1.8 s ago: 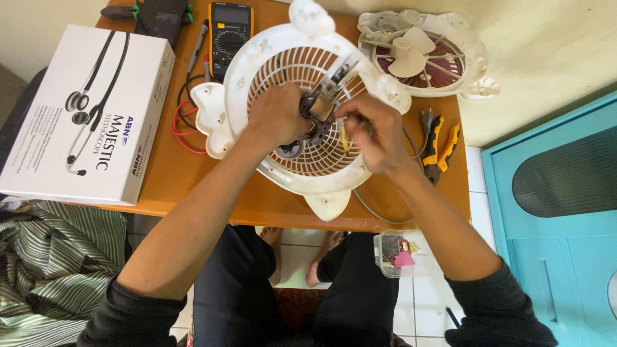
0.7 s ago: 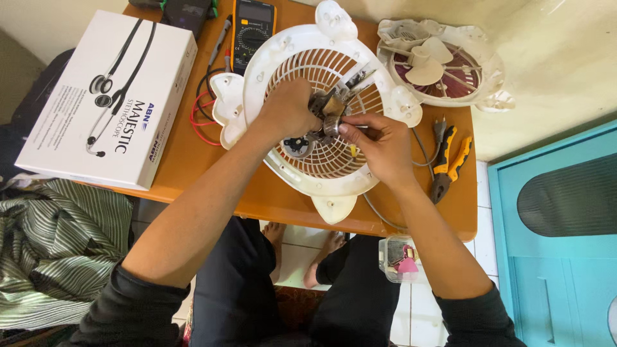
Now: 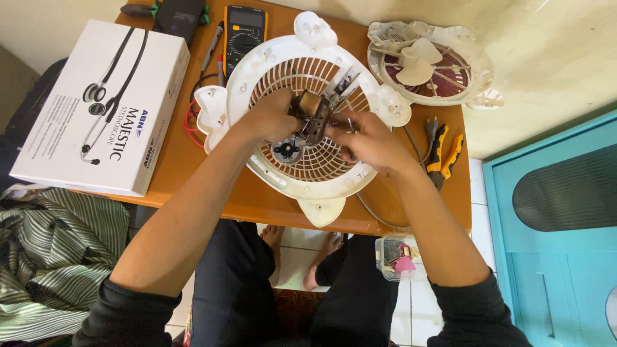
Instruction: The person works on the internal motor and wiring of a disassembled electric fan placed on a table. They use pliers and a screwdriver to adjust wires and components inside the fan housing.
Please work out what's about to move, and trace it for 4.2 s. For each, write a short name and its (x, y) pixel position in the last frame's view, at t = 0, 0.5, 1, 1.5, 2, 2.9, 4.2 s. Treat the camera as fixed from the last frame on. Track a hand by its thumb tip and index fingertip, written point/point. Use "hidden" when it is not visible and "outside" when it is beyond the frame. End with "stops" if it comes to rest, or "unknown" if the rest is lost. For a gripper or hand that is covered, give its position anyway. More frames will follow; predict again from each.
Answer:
metal rotor with shaft: (351, 129) (346, 128) (342, 127) (337, 126) (337, 121) hidden hidden
black motor bracket with blue bearing: hidden hidden hidden (302, 128) (304, 127) (305, 125) (332, 138)
left hand: (298, 126)/(299, 116) (303, 121)/(302, 124) (306, 139)/(315, 110) (294, 126)/(304, 115) (295, 122)/(306, 111) (299, 115)/(307, 105) (298, 113)/(301, 97)
right hand: (330, 136)/(325, 128) (320, 129)/(335, 100) (325, 130)/(321, 103) (316, 133)/(327, 107) (314, 127)/(326, 106) (299, 140)/(307, 110) (330, 150)/(322, 130)

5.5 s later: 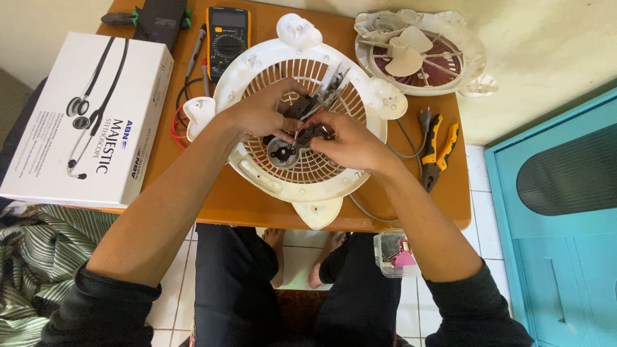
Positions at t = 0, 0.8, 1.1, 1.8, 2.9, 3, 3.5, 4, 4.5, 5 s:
metal rotor with shaft: hidden hidden hidden hidden (350, 137) (349, 137) (350, 138) (349, 108) hidden hidden
black motor bracket with blue bearing: (316, 133) (314, 138) (314, 139) (317, 142) (339, 125) (340, 122) (338, 125) (332, 112) (311, 123) (320, 115)
left hand: (300, 127)/(308, 97) (301, 139)/(310, 94) (299, 144)/(307, 105) (295, 131)/(312, 99) (300, 131)/(309, 105) (300, 131)/(311, 105) (298, 134)/(310, 104) (295, 133)/(308, 101) (295, 129)/(312, 101) (294, 127)/(312, 100)
right hand: (313, 145)/(306, 129) (314, 150)/(307, 131) (315, 151)/(304, 134) (325, 151)/(303, 132) (332, 111)/(324, 110) (333, 111)/(323, 107) (331, 112)/(321, 102) (327, 96)/(323, 99) (309, 129)/(302, 120) (314, 115)/(309, 108)

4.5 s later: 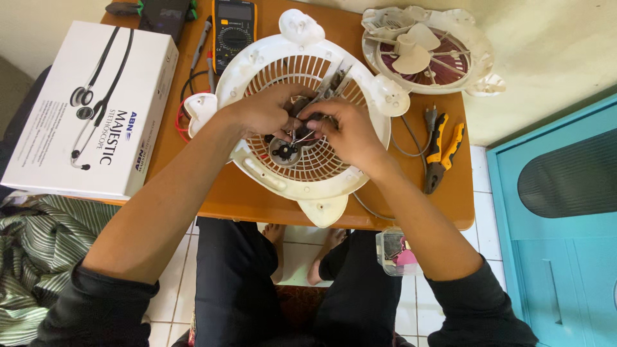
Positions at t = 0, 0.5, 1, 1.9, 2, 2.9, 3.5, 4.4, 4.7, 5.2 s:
fan motor stator with coil: (303, 107) (302, 108) (303, 108) (303, 109) (302, 109) (300, 110) (298, 111) (296, 112) (295, 110) (293, 115)
black motor bracket with blue bearing: (313, 120) (323, 111) (312, 141) (302, 139) (300, 143) (304, 141) (305, 138) stops
left hand: (297, 125)/(314, 97) (296, 123)/(315, 96) (296, 125)/(315, 98) (289, 123)/(311, 100) (288, 124)/(311, 100) (290, 122)/(310, 100) (291, 120)/(304, 101) (289, 121)/(302, 102) (286, 119)/(293, 112) (284, 116)/(287, 116)
right hand: (311, 126)/(305, 116) (316, 112)/(311, 104) (310, 143)/(312, 125) (301, 155)/(313, 126) (300, 160)/(305, 131) (307, 161)/(305, 134) (309, 153)/(311, 131) (306, 152)/(311, 133) (307, 150)/(312, 131) (305, 145)/(305, 128)

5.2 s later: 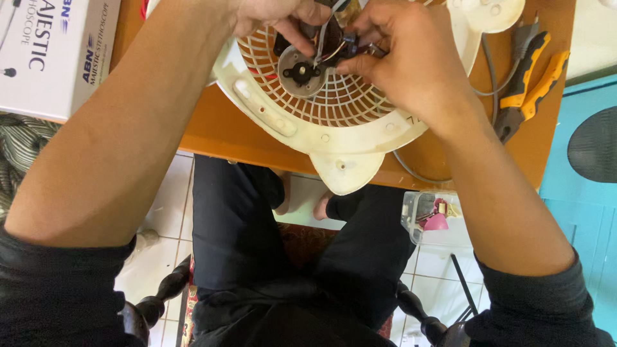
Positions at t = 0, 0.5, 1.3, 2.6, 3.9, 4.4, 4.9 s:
fan motor stator with coil: (333, 12) (329, 8) (333, 2) (336, 23) (336, 13) (340, 16) (347, 12)
black motor bracket with blue bearing: (345, 46) (343, 45) (343, 50) (339, 54) (334, 55) (334, 52) (334, 45)
left hand: (319, 12)/(323, 14) (337, 36)/(341, 26) (327, 33)/outside (336, 24)/(353, 23) (340, 41)/(348, 3) (339, 29)/(347, 4) (341, 18)/outside
right hand: (346, 62)/(350, 35) (346, 65)/(354, 39) (346, 73)/(361, 40) (337, 78)/(357, 49) (335, 79)/(352, 54) (342, 68)/(375, 28) (346, 61)/outside

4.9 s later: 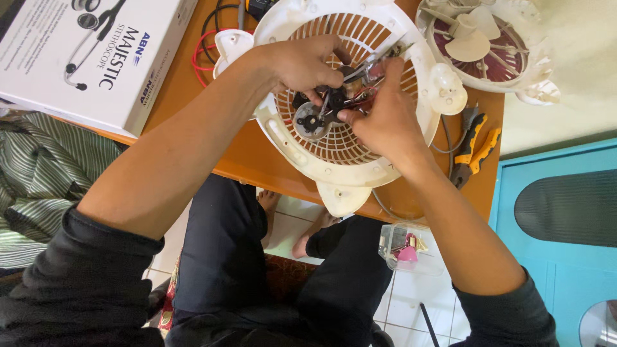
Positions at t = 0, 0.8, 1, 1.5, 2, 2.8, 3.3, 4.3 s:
white round fan housing with grille: (345, 90) (345, 90) (342, 92) (339, 92) (353, 79) stops
fan motor stator with coil: (346, 79) (352, 87) (348, 95) (350, 101) (346, 91) (342, 85) (342, 82) (356, 79)
left hand: (342, 82)/(347, 65) (341, 113)/(357, 57) (342, 117)/(363, 57) (352, 120)/(368, 72) (351, 106)/(348, 53) (337, 63)/(327, 97) (345, 59)/(342, 78) (338, 73)/(343, 73)
right hand: (344, 113)/(378, 68) (342, 123)/(347, 68) (347, 129)/(357, 82) (342, 117)/(365, 87) (341, 105)/(354, 58) (344, 99)/(356, 68) (349, 94)/(357, 66) (373, 110)/(367, 47)

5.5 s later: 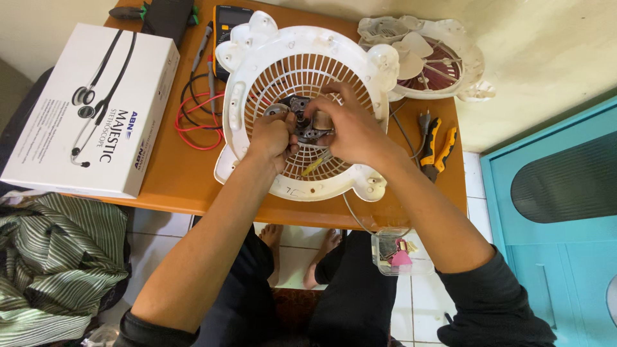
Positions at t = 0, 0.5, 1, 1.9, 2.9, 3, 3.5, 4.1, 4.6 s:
metal rotor with shaft: (323, 122) (365, 107) (334, 114) (302, 114) stops
left hand: (294, 116)/(299, 115) (294, 115)/(297, 120) (293, 114)/(298, 118) (292, 112)/(296, 114) (297, 115)/(298, 122) (298, 112)/(296, 126) (303, 130)/(307, 121) stops
right hand: (323, 145)/(310, 115) (383, 74)/(364, 73) (363, 64)/(331, 98) (302, 118)/(300, 101) (311, 115)/(311, 112) (310, 115)/(316, 114) (299, 109)/(313, 116) (312, 125)/(316, 121) (302, 113)/(320, 124)

